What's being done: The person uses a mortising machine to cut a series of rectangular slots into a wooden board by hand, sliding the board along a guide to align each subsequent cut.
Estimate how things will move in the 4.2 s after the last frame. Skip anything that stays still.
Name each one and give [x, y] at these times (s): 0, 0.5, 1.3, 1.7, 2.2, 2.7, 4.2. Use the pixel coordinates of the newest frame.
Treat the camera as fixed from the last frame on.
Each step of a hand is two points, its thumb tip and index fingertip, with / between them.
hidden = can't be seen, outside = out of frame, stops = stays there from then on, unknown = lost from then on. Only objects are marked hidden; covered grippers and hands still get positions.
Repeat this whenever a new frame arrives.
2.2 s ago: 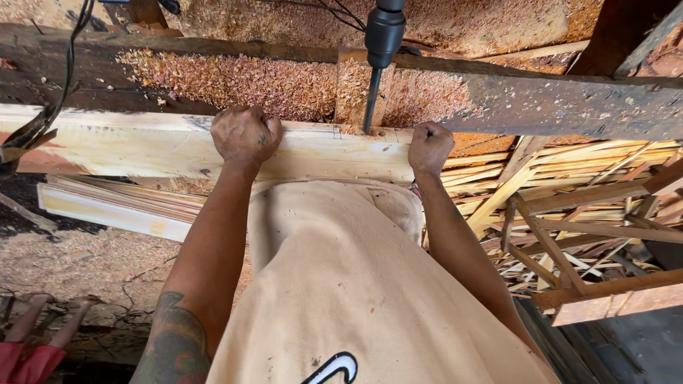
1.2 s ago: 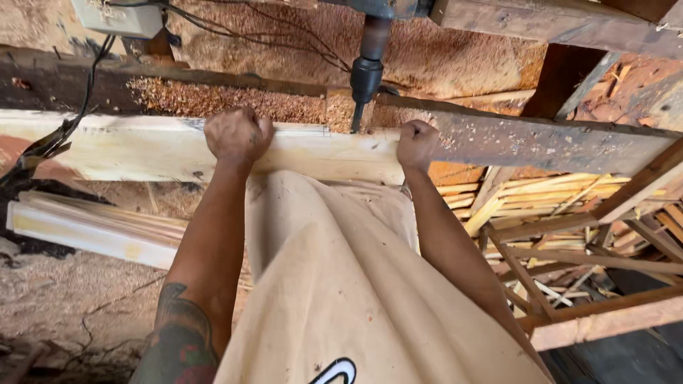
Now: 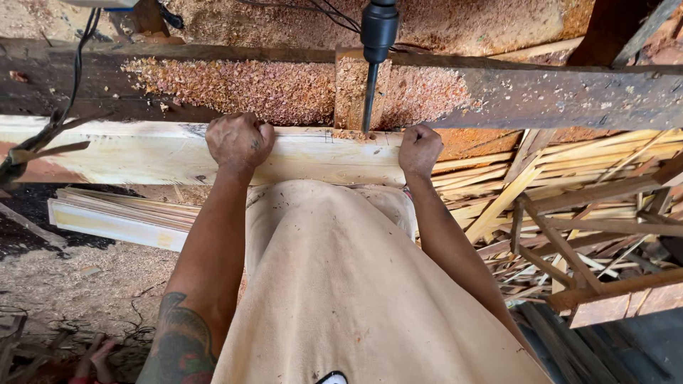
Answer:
long pale wooden board: [192, 154] [189, 151] [190, 148] [187, 148] [189, 147] [194, 149] [195, 139]
left hand: [261, 127]/[255, 130] [260, 130]/[254, 134] [265, 120]/[256, 126] [263, 109]/[251, 112] [260, 122]/[254, 124] [262, 125]/[255, 129] [258, 115]/[255, 117]
right hand: [413, 130]/[410, 137] [413, 132]/[408, 139] [423, 117]/[417, 121] [422, 109]/[417, 111] [416, 123]/[411, 128] [415, 127]/[410, 129] [420, 118]/[413, 118]

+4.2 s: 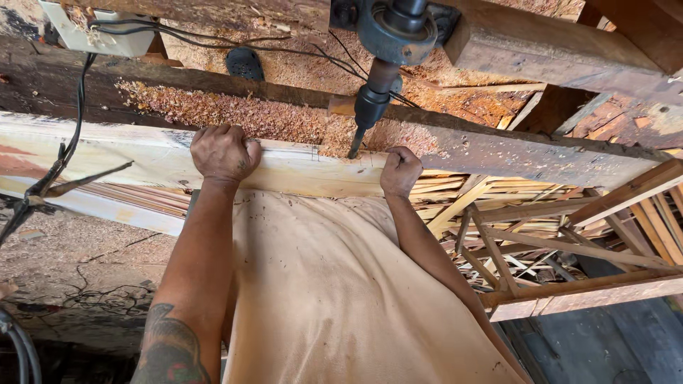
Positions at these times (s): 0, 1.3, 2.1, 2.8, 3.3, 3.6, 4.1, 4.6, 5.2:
long pale wooden board: [179, 160] [169, 167] [172, 166] [180, 173] [192, 165] [193, 175] [191, 173] [203, 166] [202, 163]
left hand: [246, 141]/[242, 142] [245, 144]/[236, 144] [240, 138]/[231, 142] [252, 141]/[240, 143] [263, 147]/[253, 148] [264, 146]/[254, 152] [263, 150]/[256, 153] [272, 148]/[266, 150] [273, 136]/[265, 142]
right hand: [396, 154]/[390, 152] [388, 157]/[383, 159] [389, 147]/[385, 150] [398, 151]/[391, 151] [399, 169]/[395, 166] [406, 158]/[401, 157] [403, 165]/[398, 161] [410, 167]/[404, 164] [425, 149]/[418, 147]

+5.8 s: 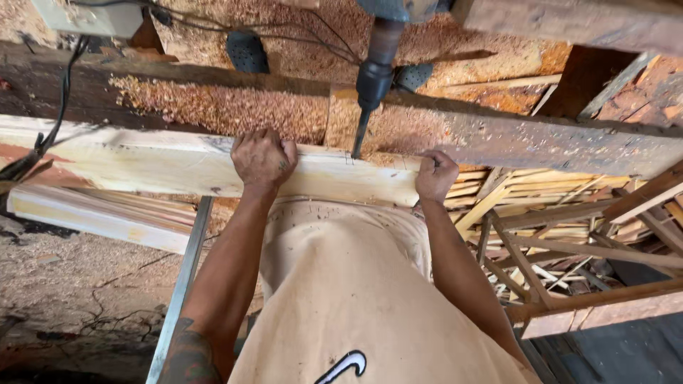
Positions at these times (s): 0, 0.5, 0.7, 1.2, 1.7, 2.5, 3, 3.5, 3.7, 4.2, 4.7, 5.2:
long pale wooden board: [211, 165] [221, 159] [221, 162] [217, 163] [213, 168] [206, 166] [206, 170] [195, 154] [186, 161] [220, 160] [239, 167] [242, 154]
left hand: [284, 147]/[276, 146] [290, 135]/[282, 139] [289, 139]/[282, 143] [282, 143]/[278, 145] [278, 145]/[273, 146] [275, 147]/[271, 149] [274, 146]/[269, 147] [265, 142]/[258, 144] [256, 133]/[248, 136] [174, 113]/[165, 141] [214, 131]/[205, 139] [204, 115]/[195, 139]
right hand: [430, 163]/[423, 161] [438, 152]/[430, 148] [435, 158]/[429, 151] [425, 168]/[419, 164] [420, 166]/[414, 164] [421, 166]/[414, 164] [416, 167]/[410, 165] [415, 159]/[411, 160] [416, 147]/[407, 147] [410, 147]/[403, 147] [437, 154]/[430, 153] [434, 144]/[430, 143]

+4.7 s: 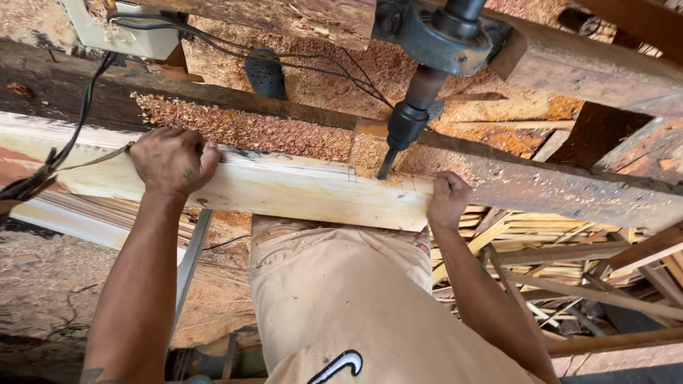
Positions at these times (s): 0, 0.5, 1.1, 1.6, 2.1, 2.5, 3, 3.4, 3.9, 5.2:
long pale wooden board: [229, 181] [232, 168] [236, 183] [234, 166] [242, 181] [241, 182] [222, 192] [155, 200] [222, 204] [336, 222]
left hand: [203, 141]/[194, 149] [193, 123]/[183, 148] [188, 133]/[183, 148] [177, 121]/[179, 134] [187, 126]/[185, 133] [199, 134]/[193, 141] [194, 156]/[187, 154] [313, 204]/[304, 189] [124, 222]/[96, 219] [27, 227]/[55, 193]
right hand: [440, 178]/[432, 177] [438, 168]/[433, 167] [434, 178]/[428, 175] [422, 171]/[417, 170] [425, 179]/[420, 177] [444, 168]/[435, 169] [415, 192]/[410, 191] [467, 152]/[473, 141] [474, 220]/[483, 216] [551, 226]/[580, 215]

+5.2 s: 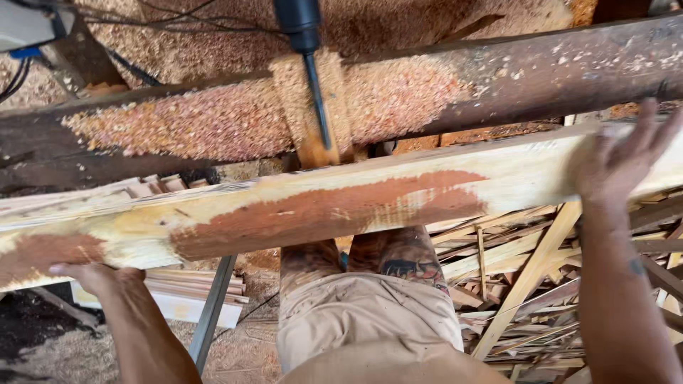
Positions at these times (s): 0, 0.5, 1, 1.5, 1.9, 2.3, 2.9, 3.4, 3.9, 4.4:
long pale wooden board: [320, 208] [322, 240] [311, 203] [235, 218] [337, 220] [405, 186] [483, 172] [471, 168] [477, 159] [481, 155]
left hand: [49, 272]/[84, 246] [86, 259]/[116, 264] [280, 235]/[299, 236] [0, 248]/outside unknown
right hand: [602, 137]/[645, 112] [527, 164]/[542, 166] [492, 141]/[500, 134] [538, 138]/[535, 136] [578, 129]/[572, 129] [444, 145]/[452, 138] [525, 126]/[527, 132] [524, 129]/[518, 132] stops

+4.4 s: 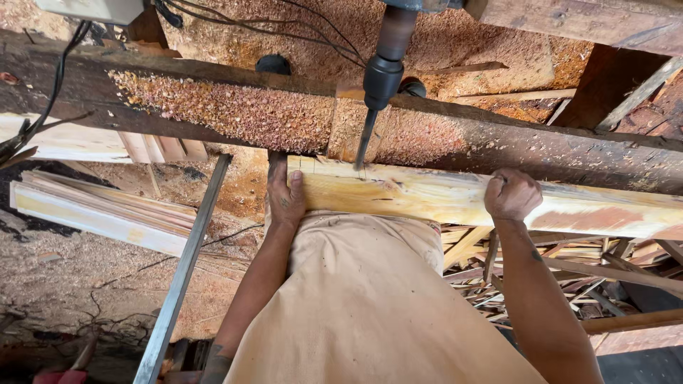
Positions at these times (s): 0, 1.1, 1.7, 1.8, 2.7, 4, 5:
long pale wooden board: [472, 198] [502, 192] [512, 183] [515, 178] [499, 203] [515, 210] [519, 197]
left hand: [296, 173]/[288, 160] [294, 156]/[282, 149] [292, 138]/[284, 138] [294, 131]/[286, 128] [298, 163]/[282, 150] [327, 163]/[316, 157] [326, 160]/[312, 150]
right hand: [504, 178]/[498, 175] [434, 151]/[439, 162] [440, 136]/[443, 152] [440, 131]/[443, 147] [443, 156]/[444, 157] [467, 161]/[469, 161] [465, 161]/[467, 167]

